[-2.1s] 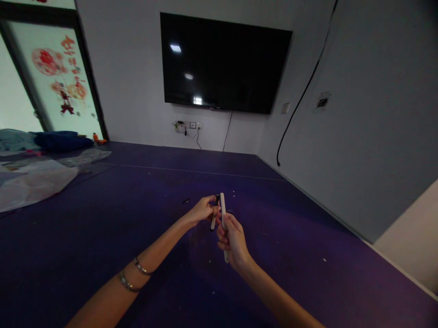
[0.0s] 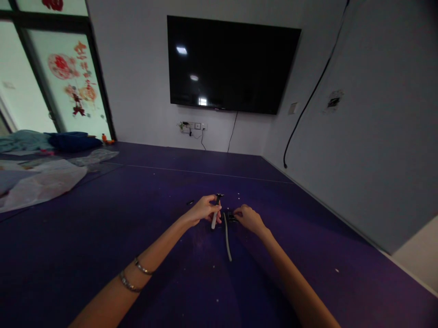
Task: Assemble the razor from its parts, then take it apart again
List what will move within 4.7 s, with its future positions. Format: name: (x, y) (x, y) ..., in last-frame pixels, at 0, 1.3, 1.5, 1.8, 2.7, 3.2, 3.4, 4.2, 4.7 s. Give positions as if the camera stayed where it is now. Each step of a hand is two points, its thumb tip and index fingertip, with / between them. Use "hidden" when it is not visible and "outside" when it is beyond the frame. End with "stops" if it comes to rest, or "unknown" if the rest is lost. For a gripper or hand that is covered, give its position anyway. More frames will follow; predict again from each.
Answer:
grey and black razor handle: (216, 215) (220, 211) (222, 214) (222, 214) (222, 215) (222, 215) (222, 215) (213, 204) (218, 213)
razor blade cartridge: (232, 212) (231, 199) (229, 197) (227, 196) (226, 198) (226, 198) (226, 198) (212, 185) (218, 199)
left hand: (223, 208)/(221, 207) (226, 209)/(220, 206) (229, 212)/(224, 211) (231, 214)/(223, 214) (230, 214)/(224, 215) (229, 213)/(223, 216) (229, 212)/(223, 216) (216, 193)/(217, 196) (207, 196)/(203, 195)
right hand: (237, 215)/(234, 214) (236, 202)/(232, 198) (234, 199)/(231, 196) (231, 199)/(229, 196) (231, 201)/(229, 199) (231, 202)/(232, 202) (231, 202)/(232, 201) (216, 211)/(216, 218) (217, 217)/(220, 229)

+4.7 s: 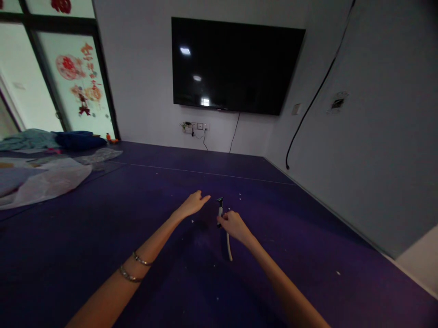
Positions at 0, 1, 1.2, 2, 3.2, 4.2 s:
grey and black razor handle: (220, 213) (216, 228) stops
razor blade cartridge: (220, 200) (216, 213) (215, 213) (215, 213) hidden hidden
small black razor cartridge: (192, 202) (191, 202) (191, 201) (202, 198) (232, 209) hidden
left hand: (209, 196)/(205, 195) (190, 201)/(189, 201) (191, 203)/(189, 202) (201, 199)/(202, 200) (232, 214)/(234, 207) (232, 222)/(235, 212)
right hand: (218, 217)/(221, 229) (218, 220)/(223, 231) (222, 217)/(226, 228) (235, 206)/(231, 208) (239, 210)/(237, 210) (238, 216)/(235, 216)

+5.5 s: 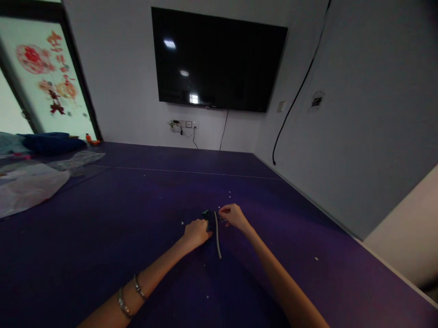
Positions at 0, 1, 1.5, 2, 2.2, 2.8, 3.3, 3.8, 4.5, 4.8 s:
grey and black razor handle: (207, 226) (280, 229) (300, 239) stops
long curved white handle: (218, 235) (218, 235) (219, 233) (218, 229) (225, 225) (257, 230) (288, 240) stops
razor blade cartridge: (205, 212) (274, 213) (289, 222) stops
bunch of spare razor cartridges: (225, 220) (225, 220) (225, 220) (225, 220) (225, 220) (225, 220) (225, 216) (225, 215) (264, 225) (272, 230)
left hand: (210, 233)/(206, 231) (249, 229)/(243, 232) (221, 226)/(215, 229) (219, 224)/(215, 228) (225, 221)/(221, 226) (248, 225)/(242, 228) (224, 217)/(224, 210) (221, 218)/(223, 210) (260, 229)/(261, 221) (270, 235)/(270, 225)
right hand: (220, 214)/(218, 214) (275, 223)/(272, 220) (296, 232)/(291, 232) (275, 223)/(271, 218) (246, 217)/(244, 215) (254, 215)/(253, 215) (284, 228)/(281, 229) (282, 228)/(283, 229) (298, 226)/(299, 231) (300, 229)/(300, 233)

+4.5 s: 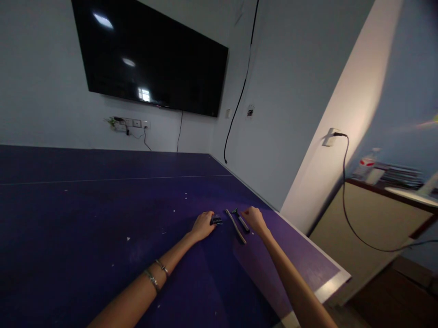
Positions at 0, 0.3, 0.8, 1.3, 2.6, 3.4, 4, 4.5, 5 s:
bunch of spare razor cartridges: (216, 220) (223, 222) stops
left hand: (214, 224)/(215, 217) (222, 227)/(222, 218) (217, 223)/(215, 211) (152, 220)/(153, 213) (134, 231)/(135, 224) (133, 230)/(134, 223) (213, 227)/(212, 216) (226, 226)/(225, 218) (223, 220)/(224, 215)
right hand: (242, 213)/(243, 218) (244, 215)/(244, 218) (231, 213)/(230, 217) (191, 221)/(190, 215) (187, 223)/(188, 215) (196, 218)/(194, 212) (245, 225)/(240, 222) (247, 227)/(244, 225) (245, 224)/(245, 227)

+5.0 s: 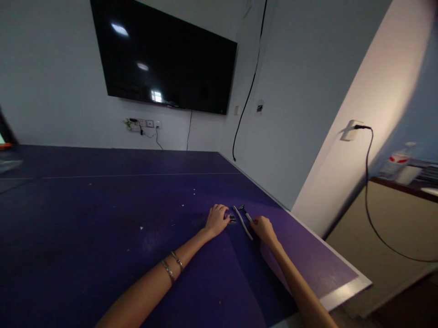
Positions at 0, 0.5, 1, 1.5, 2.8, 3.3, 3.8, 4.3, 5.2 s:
grey and black razor handle: (249, 218) (229, 207) (203, 215) (150, 224) (154, 226) stops
long curved white handle: (243, 223) (243, 223) (243, 223) (243, 225) (239, 222) (180, 224) (173, 226) (165, 228) (165, 228)
razor blade cartridge: (242, 208) (222, 197) (200, 201) (150, 211) (154, 214) stops
left hand: (229, 216)/(230, 211) (231, 207)/(229, 216) (204, 211)/(201, 219) (153, 222)/(148, 229) (158, 226)/(152, 231) (161, 227)/(154, 231) (159, 226)/(156, 229) (160, 225)/(155, 228) (160, 217)/(158, 223)
right hand: (252, 221)/(252, 225) (231, 214)/(230, 215) (215, 217)/(213, 219) (240, 214)/(241, 219) (237, 221)/(241, 227) (180, 222)/(183, 226) unknown

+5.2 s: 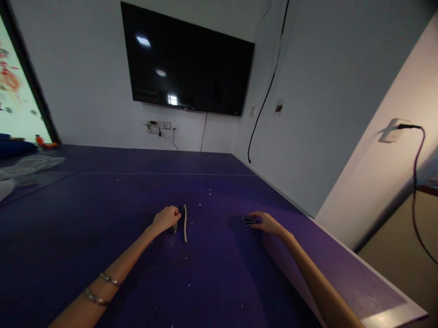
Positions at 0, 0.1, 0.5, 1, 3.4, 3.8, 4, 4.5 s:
bunch of spare razor cartridges: (248, 220) (248, 220) (231, 217) (195, 215) stops
left hand: (179, 214)/(177, 219) (178, 214)/(175, 220) (172, 211)/(171, 216) (165, 213)/(164, 217) unknown
right hand: (253, 225)/(249, 216) (253, 225)/(249, 216) (235, 221)/(233, 212) (198, 221)/(197, 211) (208, 212)/(208, 207) stops

